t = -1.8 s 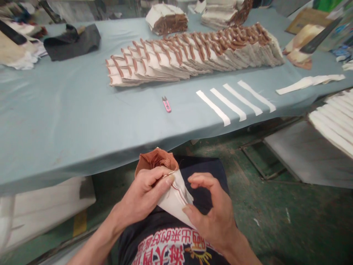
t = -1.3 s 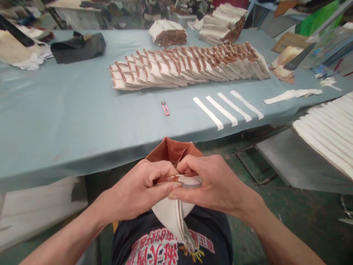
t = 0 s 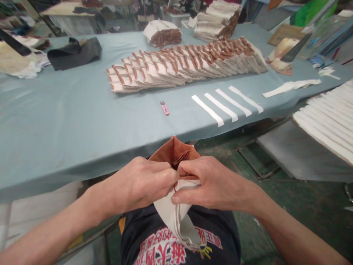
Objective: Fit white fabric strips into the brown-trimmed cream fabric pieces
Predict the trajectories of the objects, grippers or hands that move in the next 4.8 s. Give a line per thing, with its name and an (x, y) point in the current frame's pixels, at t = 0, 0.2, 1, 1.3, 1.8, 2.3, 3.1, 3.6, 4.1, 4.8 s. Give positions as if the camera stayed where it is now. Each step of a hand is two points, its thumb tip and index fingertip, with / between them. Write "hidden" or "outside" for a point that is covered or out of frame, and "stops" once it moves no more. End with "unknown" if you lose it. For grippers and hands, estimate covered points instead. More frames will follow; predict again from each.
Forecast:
cream fabric pouch with brown lining: (175, 191) (180, 192) (179, 191) (178, 187) (192, 199) (180, 222) (185, 164) (183, 139) (180, 130) (182, 143)
white fabric strip: (208, 110) (208, 110) (208, 110) (208, 110) (208, 110) (208, 110) (208, 110) (208, 110) (199, 104) (189, 135)
left hand: (172, 183)/(167, 193) (169, 182)/(179, 184) (178, 171)/(169, 189) (179, 180)/(174, 182) (201, 188)/(176, 194) (185, 212)/(176, 207) (187, 152)/(172, 159) (193, 139)/(188, 142) (185, 117)/(184, 131) (188, 123)/(194, 129)
right hand: (172, 197)/(188, 189) (182, 173)/(197, 188) (187, 179)/(187, 190) (189, 172)/(188, 180) (199, 177)/(204, 188) (203, 195)/(192, 201) (195, 144)/(191, 148) (203, 100)/(205, 99) (197, 100)/(197, 103) (196, 131)/(195, 132)

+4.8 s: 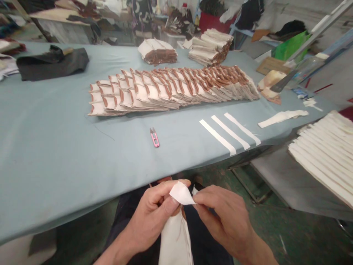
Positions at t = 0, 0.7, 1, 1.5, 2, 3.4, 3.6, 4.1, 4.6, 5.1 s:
cream fabric pouch with brown lining: (174, 232) outside outside outside outside outside outside outside outside outside
white fabric strip: (185, 194) outside (177, 248) outside outside outside outside outside outside outside
left hand: (184, 196)/(191, 189) outside outside outside outside outside outside outside outside outside
right hand: (196, 202)/(193, 207) outside/(188, 264) outside/(173, 263) outside outside (175, 259)/outside (173, 254)/outside unknown

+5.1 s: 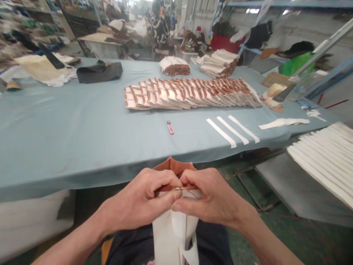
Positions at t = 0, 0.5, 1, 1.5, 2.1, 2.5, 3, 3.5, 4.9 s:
cream fabric pouch with brown lining: (174, 213) (187, 211) (185, 215) (185, 220) (181, 215) (214, 229) (207, 227) (196, 216) (196, 211)
white fabric strip: (180, 230) (185, 234) (187, 240) (186, 258) (166, 238) (166, 231) (166, 223) hidden hidden
left hand: (178, 190)/(173, 202) (182, 200)/(189, 203) (180, 205)/(189, 197) (199, 241)/(174, 235) (164, 189)/(144, 192) (207, 208)/(204, 204) (196, 200)/(198, 208) (193, 194)/(195, 201) (194, 194)/(191, 202)
right hand: (173, 201)/(190, 197) (205, 181)/(207, 209) (194, 207)/(202, 223) (193, 228)/(205, 246) (193, 222)/(215, 211) (197, 226)/(230, 215) (197, 213)/(226, 212) (211, 196)/(209, 203) (205, 198)/(204, 205)

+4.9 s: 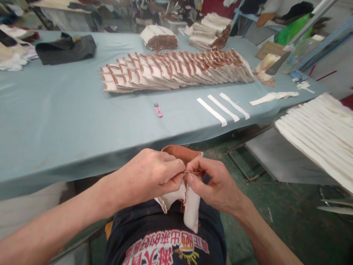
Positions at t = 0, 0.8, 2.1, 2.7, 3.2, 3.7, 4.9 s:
cream fabric pouch with brown lining: (181, 188) (172, 191) (182, 191) (185, 188) (177, 191) (170, 195) (175, 201)
left hand: (178, 172)/(176, 180) (175, 178)/(172, 184) (171, 180)/(179, 187) (181, 179)/(185, 180) (171, 199)/(158, 195) (154, 178)/(150, 178) (178, 178)/(170, 188)
right hand: (190, 174)/(190, 181) (178, 179)/(192, 184) (189, 186)/(193, 190) (191, 183)/(195, 186) (187, 191)/(188, 188) (183, 195)/(192, 198) (185, 177)/(191, 183)

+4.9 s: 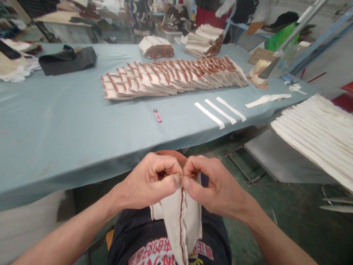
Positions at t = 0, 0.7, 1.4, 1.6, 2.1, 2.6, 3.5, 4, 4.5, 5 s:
cream fabric pouch with brown lining: (178, 202) (182, 204) (175, 202) (173, 200) (176, 205) (183, 206) (177, 205) (175, 206) (178, 195) (184, 189)
left hand: (180, 181)/(172, 191) (174, 181)/(173, 187) (177, 171)/(167, 179) (171, 173)/(166, 179) (165, 174)/(161, 186) (171, 173)/(171, 179) (180, 183)/(169, 186) (161, 178)/(144, 190) (172, 176)/(173, 177) (191, 175)/(183, 182)
right hand: (186, 179)/(192, 185) (191, 179)/(194, 188) (182, 177)/(189, 180) (181, 177)/(185, 181) (179, 177)/(181, 179) (184, 174)/(188, 179) (186, 180)/(184, 187) (198, 178)/(204, 178) (191, 175)/(190, 181) (194, 177)/(198, 180)

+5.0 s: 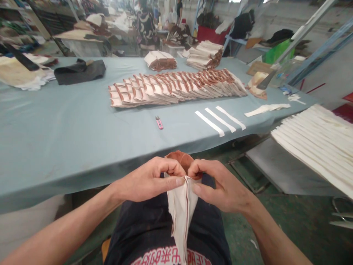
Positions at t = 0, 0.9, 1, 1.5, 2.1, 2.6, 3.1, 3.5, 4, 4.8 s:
cream fabric pouch with brown lining: (182, 195) (183, 198) (183, 199) (181, 203) (176, 204) (175, 207) (168, 211) (169, 213) (173, 212) (175, 209)
left hand: (188, 181)/(182, 188) (190, 187)/(182, 195) (190, 187)/(181, 194) (191, 183)/(177, 194) (182, 182)/(172, 194) (181, 188)/(174, 197) (169, 194)/(164, 201) (173, 203)/(168, 207) (177, 201)/(174, 208) (175, 195)/(175, 198)
right hand: (191, 184)/(196, 187) (188, 189)/(195, 196) (187, 188)/(193, 198) (186, 192)/(193, 201) (184, 190)/(189, 197) (179, 192)/(186, 200) (177, 194)/(182, 201) (175, 198)/(182, 205) (184, 197)/(186, 206) (183, 193)/(187, 202)

